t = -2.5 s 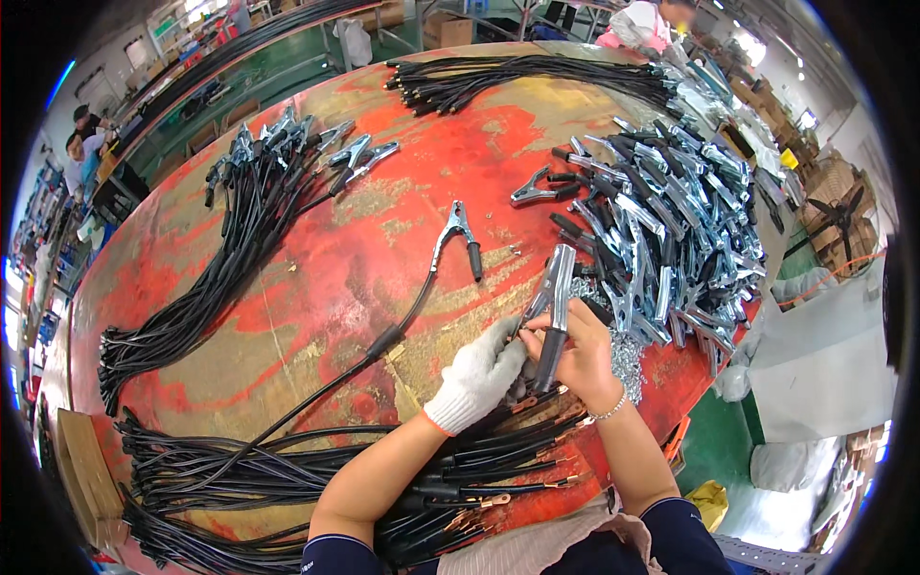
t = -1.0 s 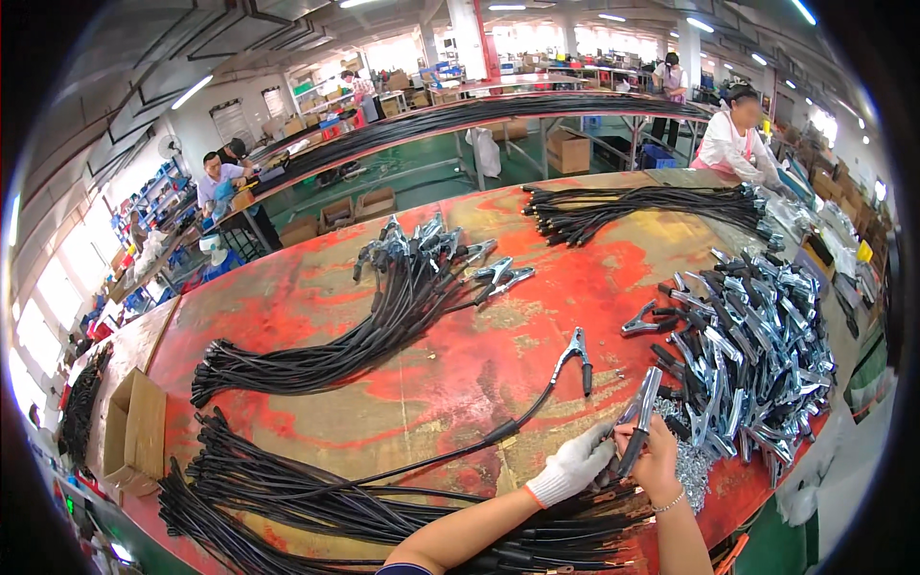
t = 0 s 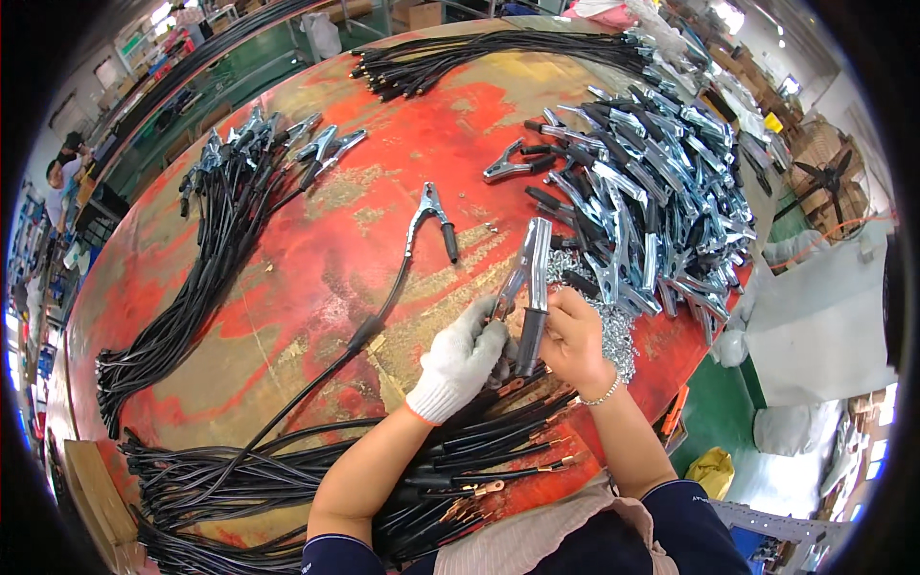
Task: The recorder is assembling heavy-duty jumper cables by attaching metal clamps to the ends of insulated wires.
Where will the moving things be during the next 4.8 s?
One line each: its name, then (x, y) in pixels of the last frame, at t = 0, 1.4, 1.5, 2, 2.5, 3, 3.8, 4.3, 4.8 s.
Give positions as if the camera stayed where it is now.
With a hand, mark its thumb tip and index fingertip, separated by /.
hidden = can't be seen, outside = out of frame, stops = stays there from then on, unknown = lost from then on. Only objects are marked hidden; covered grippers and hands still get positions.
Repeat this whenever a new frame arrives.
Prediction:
metal clamp with black grip: (533, 283) (407, 213) (414, 204) stops
metal clamp with black grip: hidden (599, 262) (597, 257) (596, 308) (607, 374) (583, 342) (571, 362) (571, 360) (561, 370)
black cable with copper lug: (460, 414) (361, 359) (381, 338) stops
black cable with copper lug: hidden hidden hidden (434, 381) (412, 357) (417, 404) stops
left hand: (497, 325)/(499, 303) (409, 261)/(395, 242) (457, 316)/(447, 298) (463, 382)/(455, 368) (466, 330)/(461, 338) (497, 366)/(492, 361) (505, 374)/(493, 368) (510, 374)/(498, 366) (502, 374)/(502, 362)
right hand: (519, 328)/(529, 316) (589, 289)/(601, 270) (597, 277)/(606, 260) (639, 288)/(620, 277) (619, 334)/(583, 329) (627, 321)/(610, 292) (605, 347)/(590, 310) (604, 347)/(587, 310) (622, 333)/(578, 299)

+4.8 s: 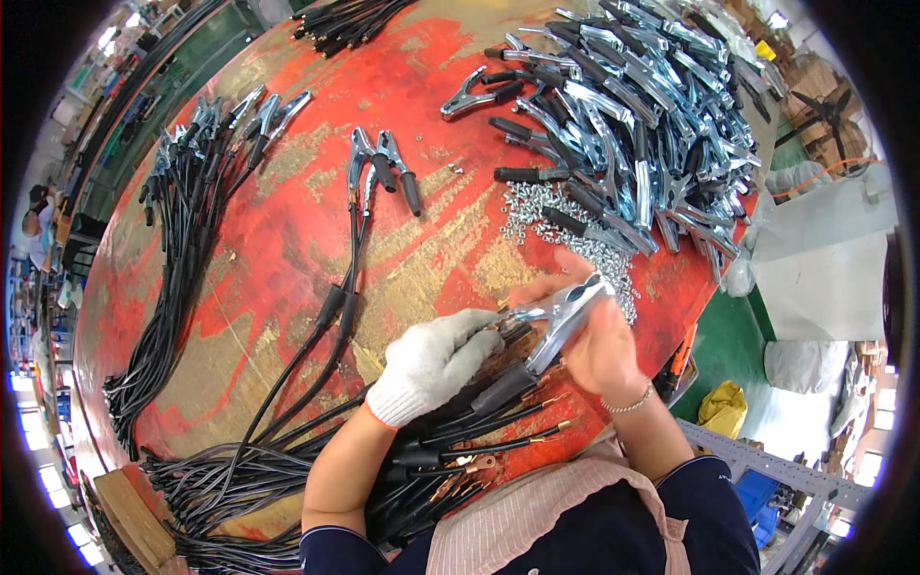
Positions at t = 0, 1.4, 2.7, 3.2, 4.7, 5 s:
metal clamp with black grip: (553, 326) (557, 264) (463, 227) (514, 248) (518, 232) (508, 234)
black cable with copper lug: (402, 381) (436, 379) (433, 383) (439, 394) hidden hidden
left hand: (487, 335)/(489, 318) (501, 300)/(505, 290) (471, 276)/(477, 267) (482, 297)/(496, 278) (492, 287)/(499, 268) (488, 287)/(494, 263)
right hand: (621, 283)/(568, 242) (525, 257)/(524, 252) (579, 255)/(580, 245) (556, 257)/(561, 254) (497, 278)/(507, 267) (496, 277)/(503, 267)

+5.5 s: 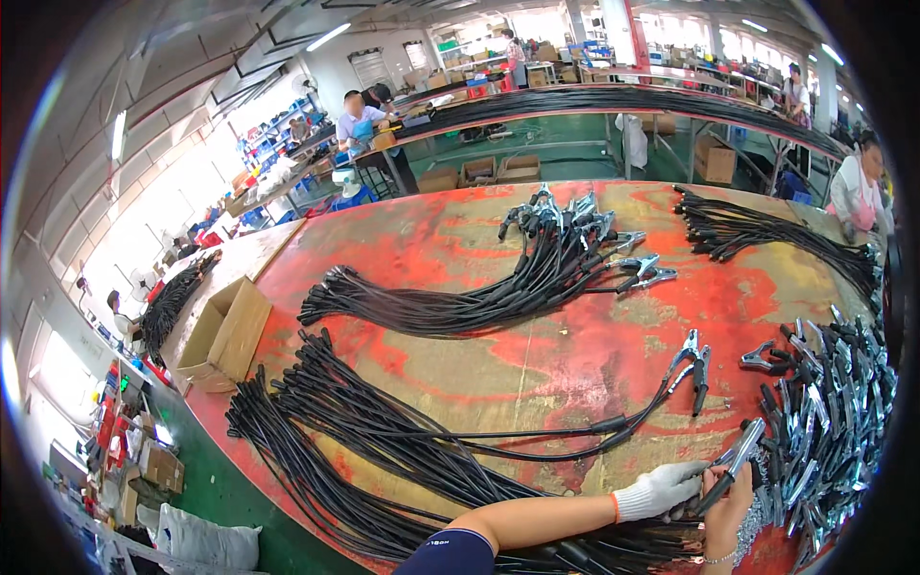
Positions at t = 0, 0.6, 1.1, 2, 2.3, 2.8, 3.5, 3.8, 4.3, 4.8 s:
metal clamp with black grip: (733, 460) (739, 468) (720, 469) (674, 343) (683, 348) stops
metal clamp with black grip: hidden hidden hidden hidden (813, 472) (787, 525) (748, 529) (733, 531) (731, 533) (723, 518)
black cable with copper lug: hidden hidden (618, 523) (590, 416) (596, 435) stops
black cable with copper lug: hidden hidden hidden hidden hidden (612, 487) (629, 499) stops
left hand: (701, 482)/(713, 468) (706, 486)/(713, 480) (691, 489)/(698, 478) (662, 367)/(658, 344) (678, 451)/(685, 429) (693, 467)/(682, 469) (691, 507)/(682, 507) (690, 515)/(680, 515) (691, 514)/(682, 514) (694, 502)/(693, 501)
right hand: (710, 477)/(717, 473) (711, 490)/(720, 483) (701, 501)/(710, 495) (774, 488)/(803, 467) (793, 485)/(806, 478) (783, 546)/(788, 525) (771, 536)/(769, 513) (743, 535)/(743, 513) (747, 536)/(747, 511) (784, 498)/(771, 475)

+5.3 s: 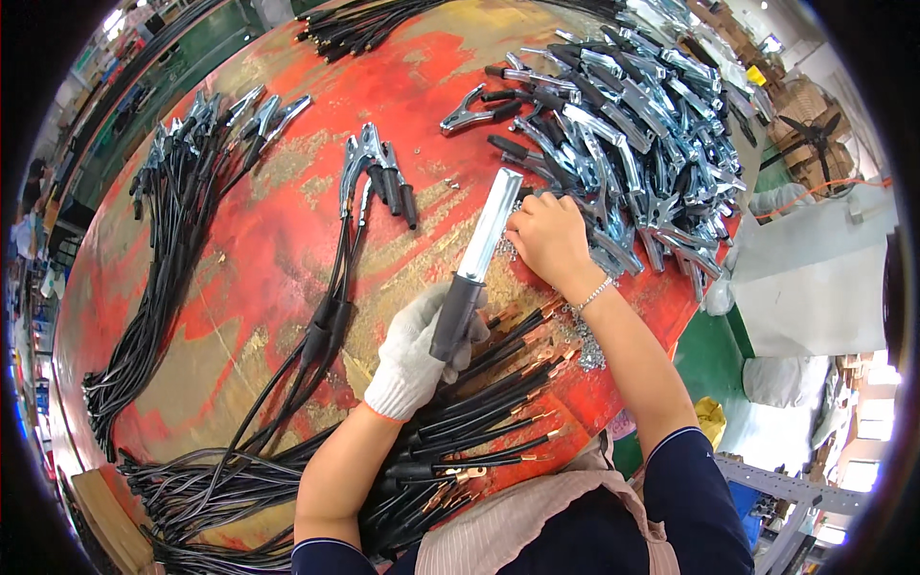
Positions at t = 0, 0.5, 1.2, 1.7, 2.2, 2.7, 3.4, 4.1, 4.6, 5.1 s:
metal clamp with black grip: (479, 259) (568, 312) (586, 326) (471, 253) (514, 264) (519, 265) (501, 266) (508, 260) (512, 255) (515, 250)
black cable with copper lug: (410, 410) (418, 416) (428, 408) (427, 409) (423, 413) (426, 414) (447, 411) (425, 410) (427, 418) (433, 417)
left hand: (461, 300)/(477, 298) (497, 333)/(495, 320) (500, 342)/(507, 305) (461, 289)/(469, 280) (478, 311)/(480, 284) (481, 311)/(479, 283) (471, 311)/(469, 285) (473, 307)/(471, 282) (479, 306)/(474, 278) (479, 301)/(476, 269)
right hand: (514, 234)/(520, 230) (534, 313)/(530, 277) (557, 308)/(536, 320) (518, 264)/(526, 258) (503, 293)/(511, 275) (492, 301)/(494, 285) (486, 302)/(494, 286) (487, 300)/(491, 286) (486, 296)/(493, 283) (500, 304)/(497, 281)

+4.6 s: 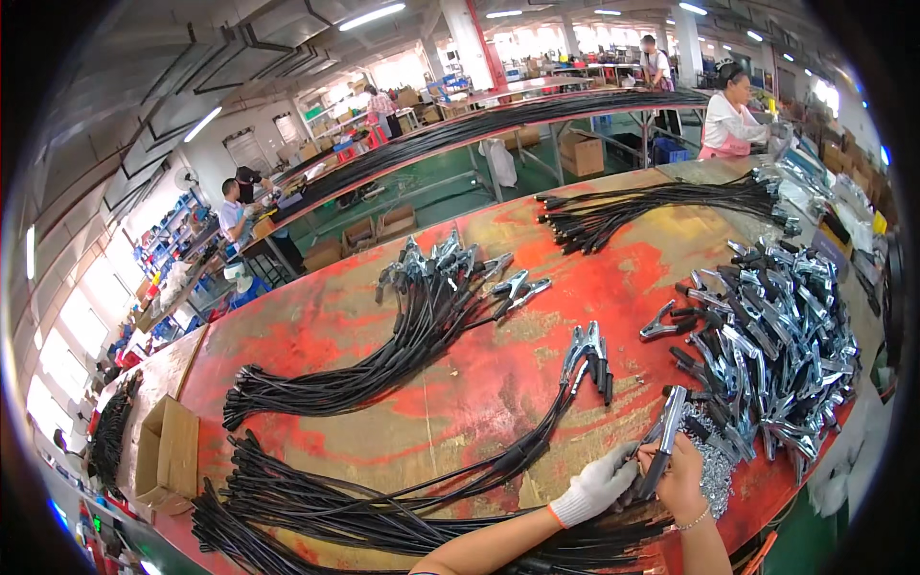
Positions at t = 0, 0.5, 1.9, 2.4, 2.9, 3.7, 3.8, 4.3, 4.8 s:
metal clamp with black grip: (666, 434) (669, 431) (569, 359) stops
metal clamp with black grip: hidden hidden (746, 438) (755, 456) (721, 460) (698, 477) (698, 478) (693, 487) (659, 444)
black cable with copper lug: (582, 515) (585, 516) hidden (564, 462) stops
black cable with copper lug: hidden hidden (548, 496) (562, 490) (570, 500) (570, 508) (570, 507) (577, 510) (574, 516)
left hand: (634, 466)/(636, 448) (634, 462)/(639, 442) (596, 432)/(587, 419) (629, 461)/(617, 468) (637, 477)/(635, 481) (644, 491)/(633, 495) (644, 491)/(633, 495) (649, 490)/(647, 485) (638, 463)/(646, 466)
right hand: (641, 459)/(649, 450) (648, 466)/(652, 449) (755, 447)/(761, 432) (765, 477)/(762, 461) (744, 462)/(738, 443) (707, 480)/(705, 452) (705, 482)/(704, 454) (711, 482)/(700, 457) (679, 441)/(688, 439)

